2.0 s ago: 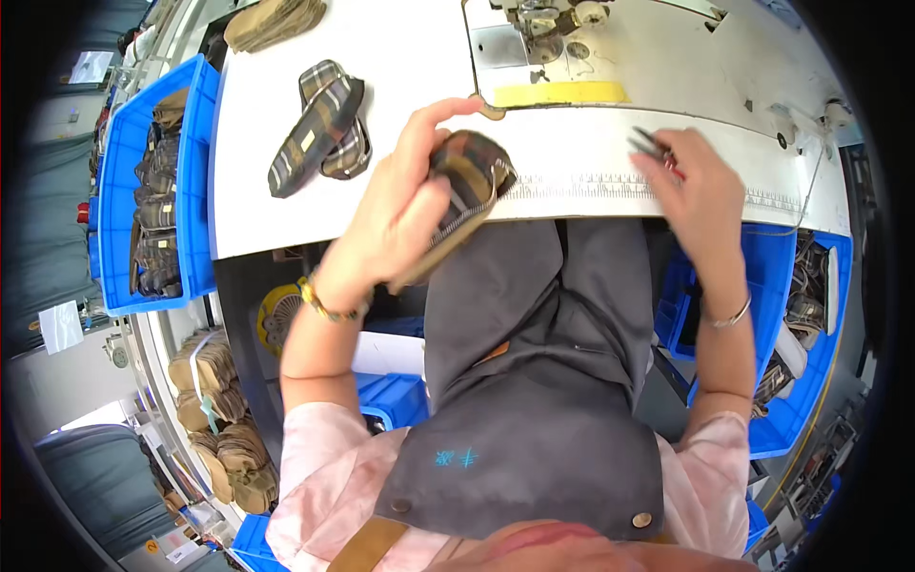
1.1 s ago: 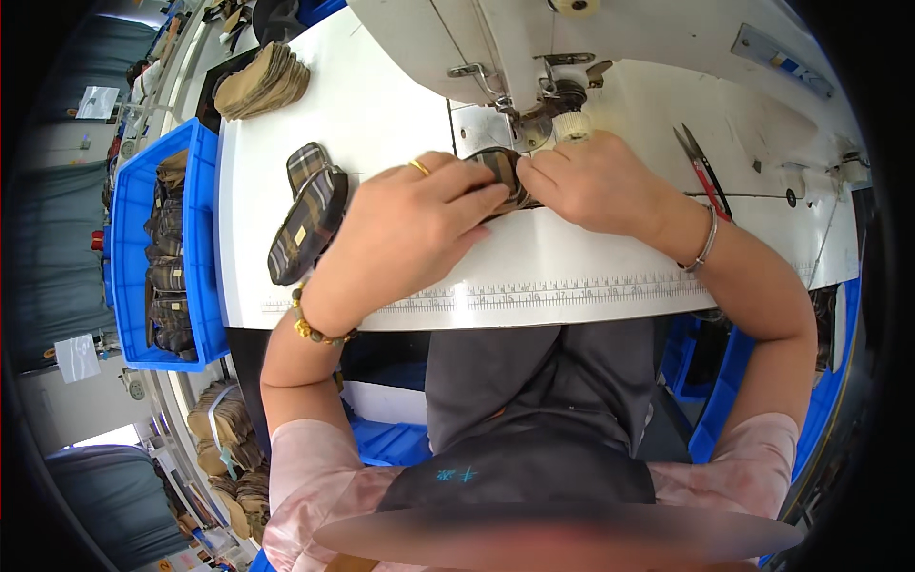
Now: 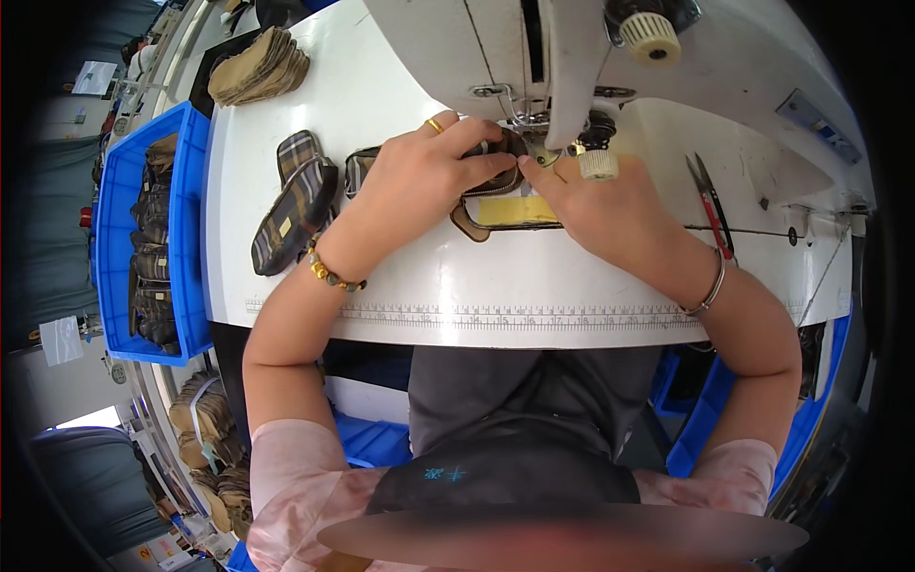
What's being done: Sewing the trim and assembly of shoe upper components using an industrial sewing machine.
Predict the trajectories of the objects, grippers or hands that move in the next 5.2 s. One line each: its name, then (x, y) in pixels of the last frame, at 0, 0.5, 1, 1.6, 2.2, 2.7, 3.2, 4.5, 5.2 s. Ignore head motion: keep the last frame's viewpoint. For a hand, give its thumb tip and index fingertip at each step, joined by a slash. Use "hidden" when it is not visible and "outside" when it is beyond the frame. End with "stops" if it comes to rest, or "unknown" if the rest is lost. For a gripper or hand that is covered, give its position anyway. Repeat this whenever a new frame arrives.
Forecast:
plaid zippered fabric piece with tan lining: (479, 164) (478, 159) (477, 162) (476, 151) (474, 170) (476, 167) (455, 211) (452, 238) (444, 239)
left hand: (474, 176)/(502, 159) (465, 164)/(504, 151) (467, 150)/(494, 138) (480, 177)/(508, 166) (494, 175)/(518, 166) (497, 155)/(509, 144) (484, 163)/(504, 149) (496, 165)/(504, 152) (489, 172)/(505, 159)
right hand: (560, 188)/(537, 163) (561, 184)/(552, 183) (556, 181)/(550, 171) (556, 202)/(537, 186) (555, 205)/(546, 194) (551, 195)/(536, 177) (550, 192)/(539, 185) (536, 189)/(538, 181) (549, 200)/(526, 179)

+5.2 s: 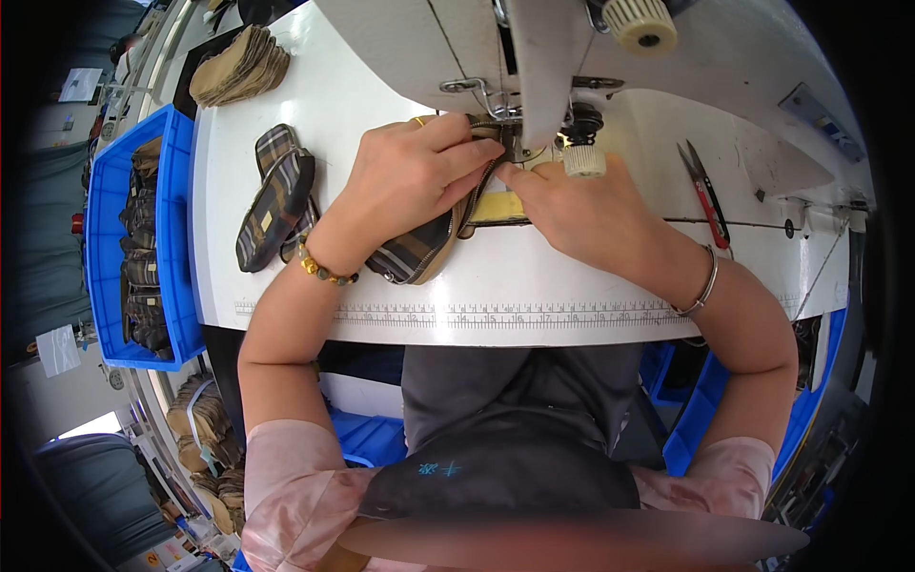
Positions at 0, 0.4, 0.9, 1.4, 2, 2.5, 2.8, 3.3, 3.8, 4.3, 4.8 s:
plaid zippered fabric piece with tan lining: (429, 236) (433, 235) (442, 238) (446, 243) (451, 230) (458, 230) (462, 227) (467, 227) (466, 227) (470, 224) (474, 219)
left hand: (474, 166)/(490, 153) (477, 163)/(498, 150) (484, 158)/(501, 144) (476, 167)/(496, 154) (469, 158)/(494, 149) (480, 166)/(501, 151) (481, 163)/(500, 148) (484, 159)/(491, 146) (478, 166)/(500, 155) (492, 164)/(505, 152) (486, 163)/(499, 148)
right hand: (537, 194)/(512, 172) (533, 196)/(510, 171) (533, 188)/(521, 177) (532, 184)/(526, 181) (538, 185)/(527, 179) (539, 186)/(526, 180) (535, 185)/(529, 180) (541, 187)/(539, 182) (549, 194)/(523, 163) (549, 197)/(545, 191) (544, 193)/(547, 192)

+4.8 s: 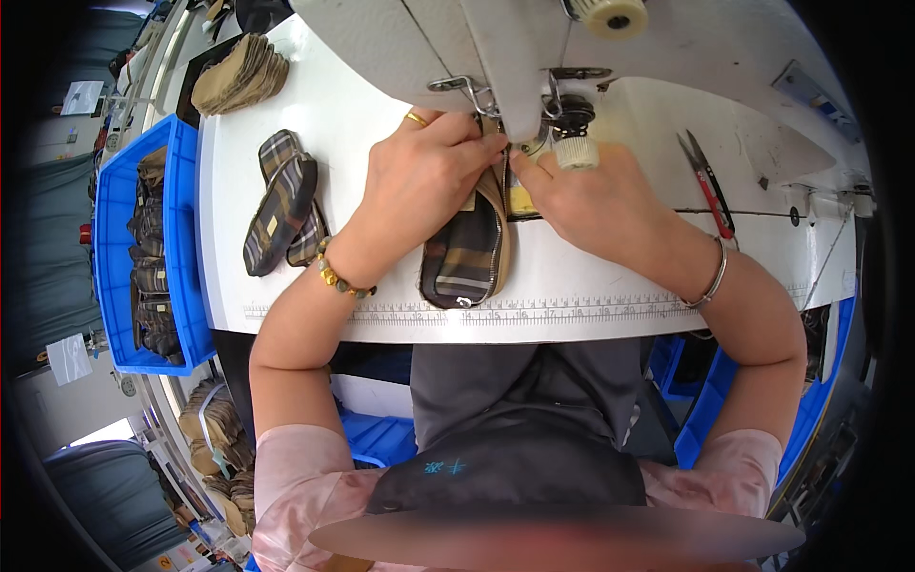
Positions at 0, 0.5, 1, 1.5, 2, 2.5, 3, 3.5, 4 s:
plaid zippered fabric piece with tan lining: (476, 217) (482, 214) (496, 222) (489, 193) (475, 256) (484, 352) (509, 408) (447, 364) (462, 380)
left hand: (486, 161)/(498, 146) (471, 170)/(497, 150) (467, 185)/(504, 164) (453, 149)/(498, 126) (442, 239)/(471, 217) (469, 362)/(484, 364) (466, 386)/(481, 390) (392, 356)/(386, 356) (427, 384)/(411, 359)
right hand: (545, 188)/(548, 188) (552, 185)/(551, 183) (547, 198)/(547, 192) (547, 181)/(546, 179) (551, 226)/(558, 225) (490, 347)/(495, 334) (495, 354)/(493, 358) (542, 371)/(517, 356) (523, 387)/(507, 349)

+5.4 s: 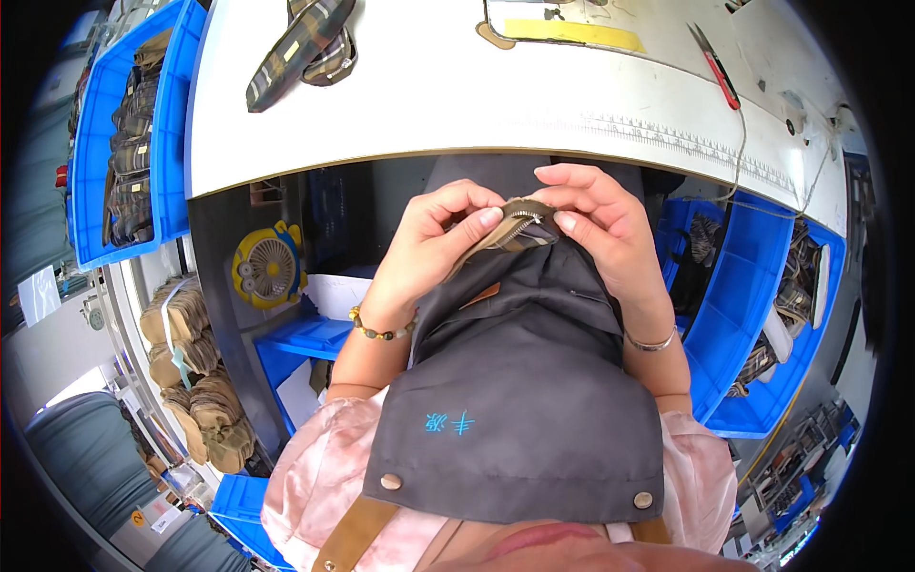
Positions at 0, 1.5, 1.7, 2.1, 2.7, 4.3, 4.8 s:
plaid zippered fabric piece with tan lining: (503, 233) (513, 265) stops
red and black thread snips: (715, 67) (608, 186) (593, 197) (577, 206) (555, 210) (562, 204) (554, 200)
left hand: (493, 209)/(503, 212) (549, 226)/(546, 223) (543, 234)/(546, 228) (531, 229)/(542, 221) (532, 225)/(539, 221) (528, 215)/(540, 199) (533, 227)/(539, 206)
right hand: (561, 217)/(537, 174) (581, 208)/(589, 198) (564, 216)/(577, 221) (562, 219)/(571, 188) (572, 226)/(558, 202) (573, 222)/(569, 192) (569, 217)/(564, 191)

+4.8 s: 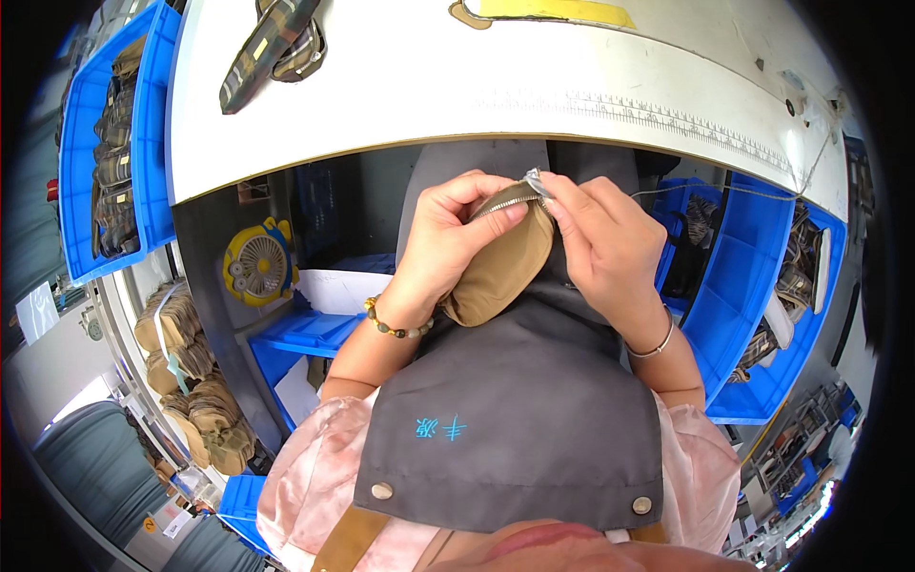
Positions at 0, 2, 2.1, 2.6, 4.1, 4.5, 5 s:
plaid zippered fabric piece with tan lining: (503, 257) (496, 256) (496, 257) (503, 240) outside outside outside
red and black thread snips: (540, 187) (549, 212) (553, 226) (514, 271) (727, 70) stops
left hand: (519, 216)/(525, 194) (510, 205)/(519, 186) (510, 207)/(520, 187) (510, 207)/(516, 190) (464, 17)/outside (419, 10)/(438, 9) (474, 15)/(482, 8)
right hand: (556, 205)/(550, 177) (543, 222)/(544, 186) (540, 226)/(543, 190) (531, 245)/(537, 231) (552, 32)/(552, 22) (541, 17)/outside (538, 46)/(539, 37)

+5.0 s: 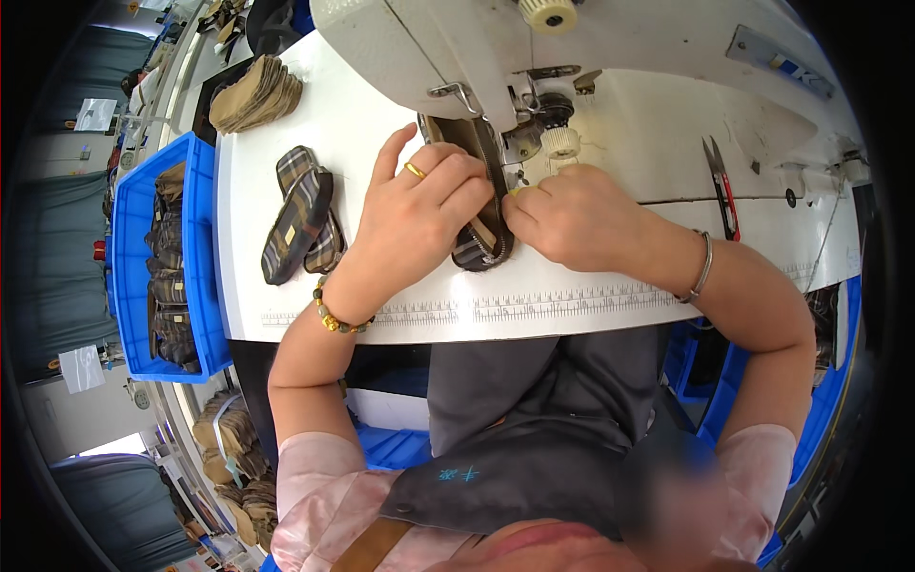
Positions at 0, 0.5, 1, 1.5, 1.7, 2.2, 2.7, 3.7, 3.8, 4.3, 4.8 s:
left hand: (466, 209)/(473, 200) (467, 210)/(485, 186) (472, 169)/(492, 153) (455, 144)/(481, 131) (450, 148)/(470, 134) (471, 203)/(495, 177) (476, 198)/(501, 182) (482, 185)/(469, 166) (485, 187)/(474, 168) (481, 180)/(477, 171) (483, 172)/(480, 169)
right hand: (529, 226)/(529, 216) (526, 225)/(533, 214) (535, 186)/(540, 181) (540, 177)/(544, 174) (539, 175)/(541, 172) (549, 184)/(550, 182) (548, 196)/(550, 191) (529, 191)/(540, 190) stops

